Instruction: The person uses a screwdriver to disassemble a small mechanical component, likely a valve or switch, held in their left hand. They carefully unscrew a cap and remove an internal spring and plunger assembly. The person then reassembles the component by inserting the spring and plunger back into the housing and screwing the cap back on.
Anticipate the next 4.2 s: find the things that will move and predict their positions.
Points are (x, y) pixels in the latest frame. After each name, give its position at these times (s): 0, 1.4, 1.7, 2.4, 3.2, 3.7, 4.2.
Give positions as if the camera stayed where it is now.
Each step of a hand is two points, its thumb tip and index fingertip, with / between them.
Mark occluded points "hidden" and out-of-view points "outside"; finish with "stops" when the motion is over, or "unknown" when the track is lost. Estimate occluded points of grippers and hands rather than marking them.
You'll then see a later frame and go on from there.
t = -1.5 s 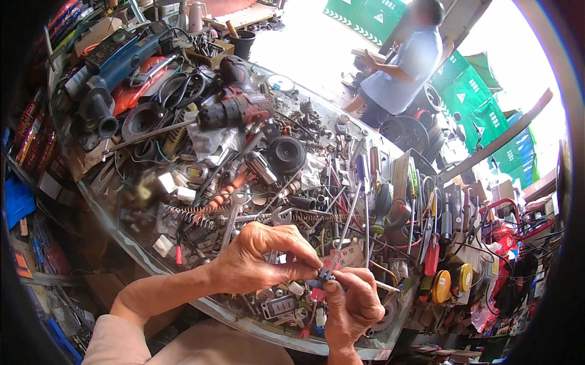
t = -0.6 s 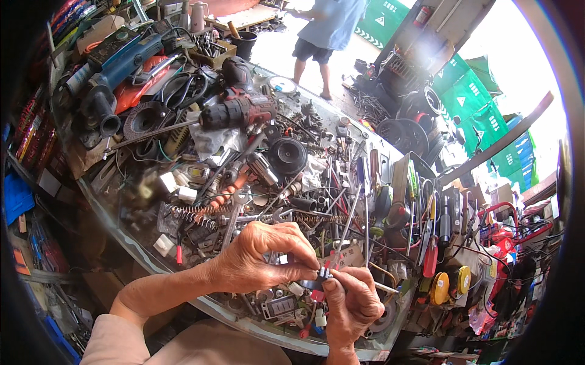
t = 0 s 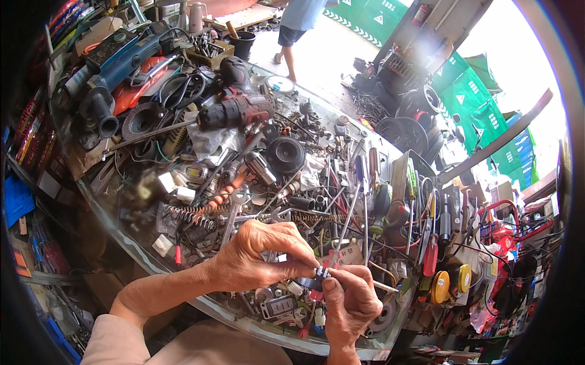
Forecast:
right hand: (322, 280)/(331, 269) (324, 278)/(332, 274) (325, 277)/(329, 277) (323, 281)/(331, 273) (326, 277)/(333, 278) (334, 279)/(335, 282) (334, 278)/(336, 281)

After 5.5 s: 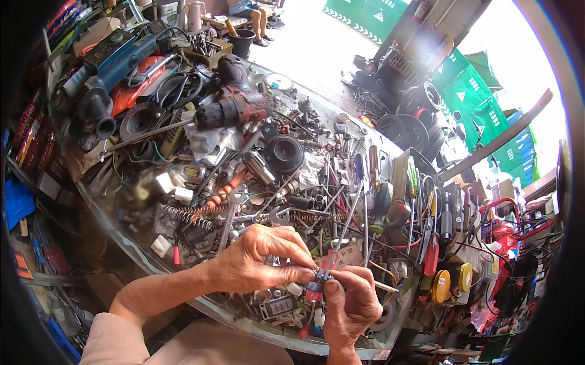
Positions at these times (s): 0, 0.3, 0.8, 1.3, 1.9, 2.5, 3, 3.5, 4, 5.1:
right hand: (325, 281)/(334, 271) (323, 281)/(334, 271) (324, 279)/(336, 272) (326, 277)/(334, 273) (325, 277)/(334, 275) (326, 277)/(335, 275) (323, 278)/(332, 277) (332, 278)/(338, 277) (333, 281)/(339, 280) (337, 281)/(341, 279)

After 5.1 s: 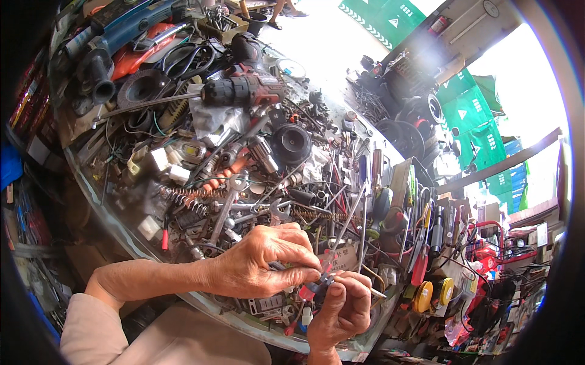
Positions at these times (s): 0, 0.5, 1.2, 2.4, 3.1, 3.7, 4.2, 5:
left hand: (312, 282)/(317, 270) (310, 269)/(313, 260) (311, 271)/(317, 262) (311, 275)/(317, 264) (309, 272)/(316, 261) (305, 272)/(315, 264) (307, 279)/(313, 267) (305, 269)/(315, 261)

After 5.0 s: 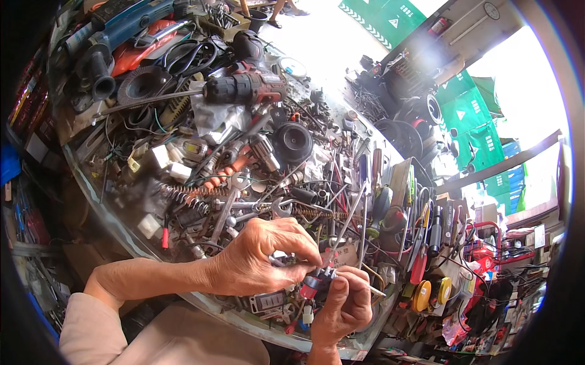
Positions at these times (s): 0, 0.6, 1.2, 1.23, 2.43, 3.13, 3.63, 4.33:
left hand: (307, 268)/(318, 260) (305, 275)/(335, 249) (311, 277)/(319, 263) (311, 278)/(319, 263) (314, 278)/(324, 262) (308, 274)/(317, 265) (308, 270)/(316, 256) (306, 265)/(314, 255)
right hand: (335, 277)/(336, 275) (329, 277)/(332, 277) (331, 277)/(331, 275) (331, 277)/(330, 275) (334, 278)/(334, 275) (327, 274)/(331, 268) (319, 275)/(325, 266) (320, 275)/(332, 268)

